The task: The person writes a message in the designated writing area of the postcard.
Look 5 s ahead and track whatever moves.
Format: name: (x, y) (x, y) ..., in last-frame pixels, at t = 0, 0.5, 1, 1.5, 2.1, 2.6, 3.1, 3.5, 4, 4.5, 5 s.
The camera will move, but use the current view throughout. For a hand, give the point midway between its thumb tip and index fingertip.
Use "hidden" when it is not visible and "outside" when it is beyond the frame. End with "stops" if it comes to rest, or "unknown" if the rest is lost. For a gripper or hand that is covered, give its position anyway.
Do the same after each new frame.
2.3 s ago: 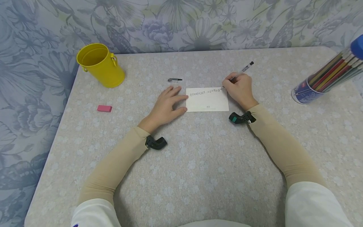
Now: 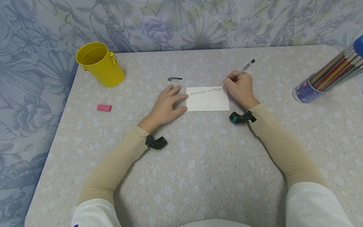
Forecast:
clear pen with black ends: (239, 74) (238, 74) (238, 74) (241, 73) (241, 73) (243, 71) (243, 73) (244, 73) (251, 68) (250, 69) (254, 73)
right hand: (222, 81) (221, 81) (222, 81) (223, 81) (223, 80) (224, 78) (221, 79) (223, 75) (228, 69) (228, 70) (232, 74)

